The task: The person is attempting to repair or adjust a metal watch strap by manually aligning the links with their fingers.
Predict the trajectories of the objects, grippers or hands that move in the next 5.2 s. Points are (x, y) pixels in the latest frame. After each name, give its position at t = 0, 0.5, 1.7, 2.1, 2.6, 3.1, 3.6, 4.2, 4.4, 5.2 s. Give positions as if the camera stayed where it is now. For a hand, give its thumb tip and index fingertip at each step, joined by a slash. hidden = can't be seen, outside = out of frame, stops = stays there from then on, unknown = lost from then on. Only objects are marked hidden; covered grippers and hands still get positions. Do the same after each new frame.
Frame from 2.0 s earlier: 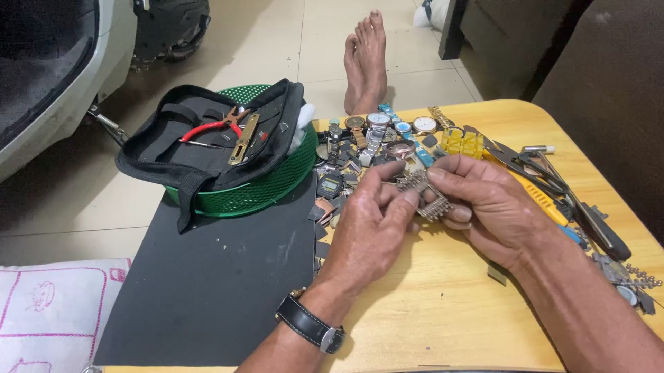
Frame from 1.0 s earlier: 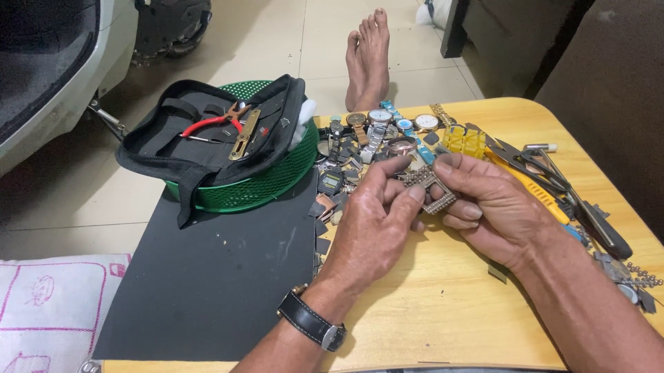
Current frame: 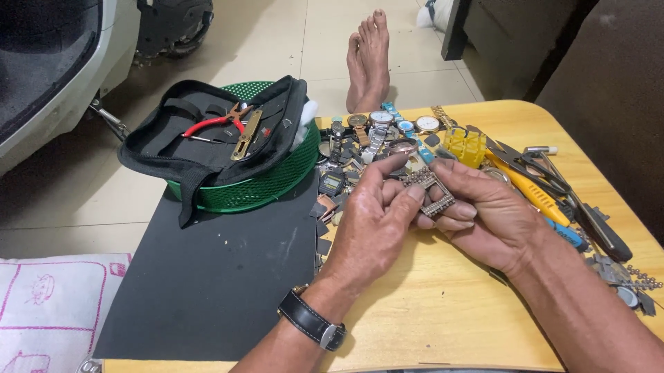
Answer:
silver rectangular watch case with metal link strap: (428, 192) (424, 195) (408, 191) (400, 188) (400, 189) (408, 189) (405, 190) (403, 190) (404, 187) (400, 178)
left hand: (413, 187)/(402, 158) (407, 189)/(393, 155) (392, 192)/(381, 154) (381, 189)/(370, 154) (382, 186)/(371, 154) (393, 193)/(384, 157) (389, 190)/(380, 157) (385, 186)/(374, 154) (388, 187)/(381, 158) (387, 180)/(371, 156)
right hand: (444, 167)/(434, 167) (438, 170)/(426, 168) (423, 180)/(420, 175) (420, 182)/(421, 178) (419, 185)/(418, 178) (426, 174)/(426, 175) (421, 181)/(422, 179) (418, 182)/(420, 180) (419, 179)/(420, 176) (421, 178)/(425, 173)

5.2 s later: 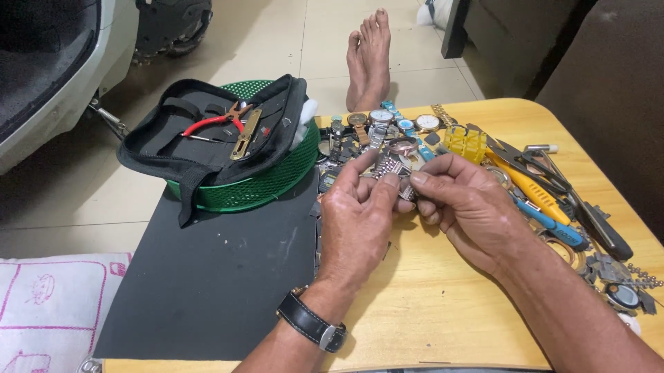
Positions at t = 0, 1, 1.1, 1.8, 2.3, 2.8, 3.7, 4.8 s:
silver rectangular watch case with metal link strap: (398, 177) (422, 191) (417, 190) (414, 182) (421, 189) (414, 182) (422, 190) (408, 182)
left hand: (385, 179)/(369, 155) (409, 187)/(411, 196) (403, 185)/(407, 193) (397, 181)/(399, 188) (412, 187)/(414, 195) (406, 182)/(408, 188) (414, 186)/(415, 192) (391, 180)/(401, 187)
right hand: (419, 177)/(423, 172) (436, 167)/(432, 166) (431, 172)/(429, 166) (429, 179)/(422, 163) (434, 168)/(426, 162) (430, 175)/(419, 162) (431, 167)/(425, 169) (415, 184)/(411, 165)

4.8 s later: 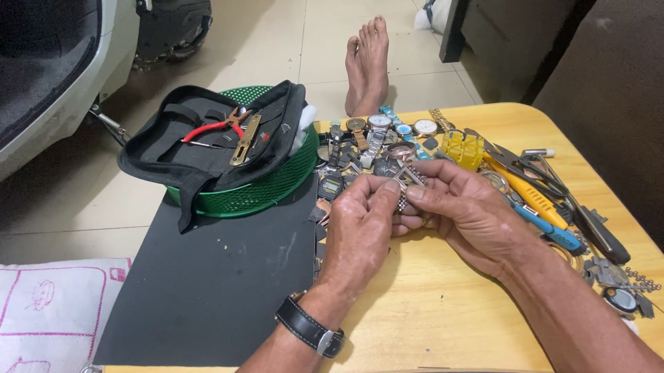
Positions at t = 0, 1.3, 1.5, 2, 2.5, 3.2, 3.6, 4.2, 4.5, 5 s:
left hand: (389, 185)/(398, 192) (385, 183)/(392, 187) (393, 186)/(399, 186) (395, 184)/(398, 179) (402, 188)/(403, 186) (391, 189)/(400, 197) (386, 186)/(395, 197) (394, 186)/(402, 197) (389, 184)/(397, 196) (396, 187)/(403, 197)
right hand: (412, 189)/(408, 170) (429, 169)/(426, 166) (421, 178)/(417, 171) (422, 173)/(424, 170) (426, 172)/(421, 181) (425, 178)/(417, 178) (426, 177)/(419, 178) (429, 173)/(421, 178) (419, 179)/(413, 177) (427, 175)/(419, 178)

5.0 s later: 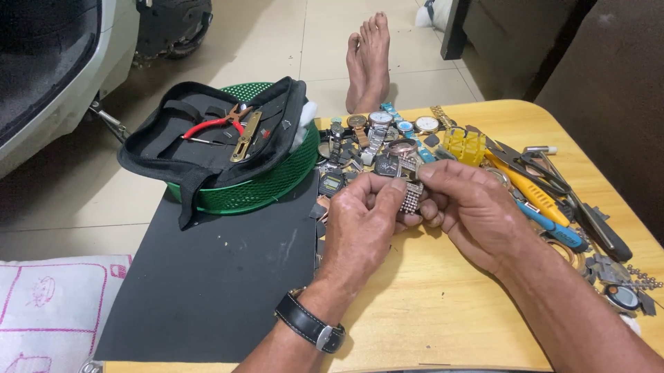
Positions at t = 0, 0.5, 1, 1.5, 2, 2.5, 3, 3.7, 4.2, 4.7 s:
silver rectangular watch case with metal link strap: (410, 188) (408, 190) (408, 191) (409, 190) (410, 191) (409, 187) (423, 191) (425, 192) (422, 199) (420, 196)
left hand: (397, 183)/(405, 194) (395, 182)/(400, 194) (395, 183)/(402, 194) (397, 182)/(405, 194) (399, 184)/(407, 195) (392, 183)/(404, 194) (406, 201)/(423, 193) (402, 201)/(422, 194) (405, 205)/(421, 197) (400, 205)/(417, 190)
right hand: (428, 172)/(421, 175) (426, 179)/(422, 162) (421, 173)/(422, 166) (424, 176)/(417, 165) (425, 174)/(416, 164) (411, 184)/(414, 163) (410, 177)/(416, 166) (412, 177)/(417, 165) (421, 172)/(422, 171) (434, 169)/(423, 167)

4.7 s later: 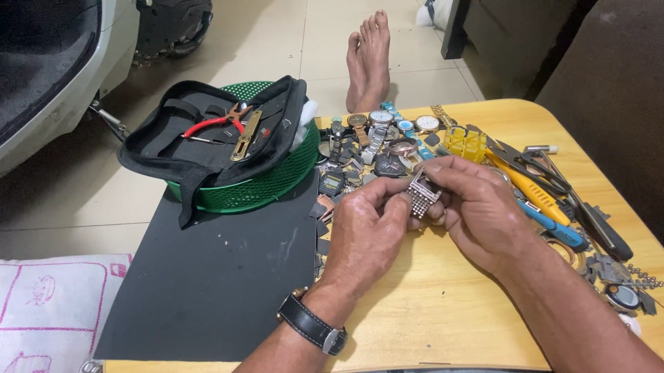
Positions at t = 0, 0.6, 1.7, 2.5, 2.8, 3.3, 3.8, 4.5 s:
left hand: (402, 204)/(419, 189) (398, 201)/(417, 189) (406, 198)/(410, 183) stops

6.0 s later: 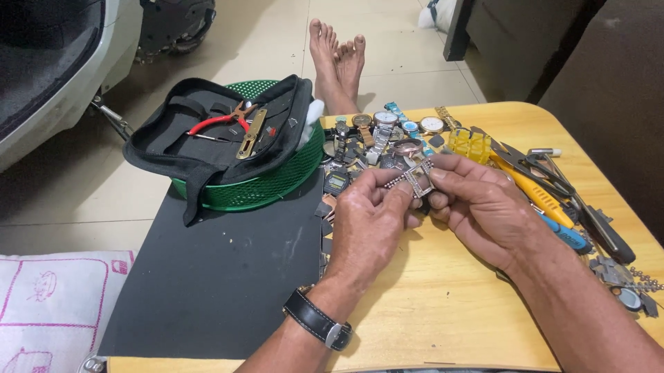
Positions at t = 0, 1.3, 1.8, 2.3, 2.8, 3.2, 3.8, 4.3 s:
left hand: (406, 188)/(405, 176) (405, 185)/(401, 178) (408, 189)/(399, 171) (404, 187)/(395, 166) (405, 191)/(401, 169) (410, 192)/(407, 169) (410, 193)/(412, 169) (407, 189)/(414, 170)
right hand: (441, 172)/(430, 161) (427, 178)/(427, 156) (426, 177)/(435, 164) (422, 180)/(429, 176) (423, 177)/(437, 162) (432, 171)/(440, 157) (442, 159)/(440, 161) (438, 162)/(428, 164)

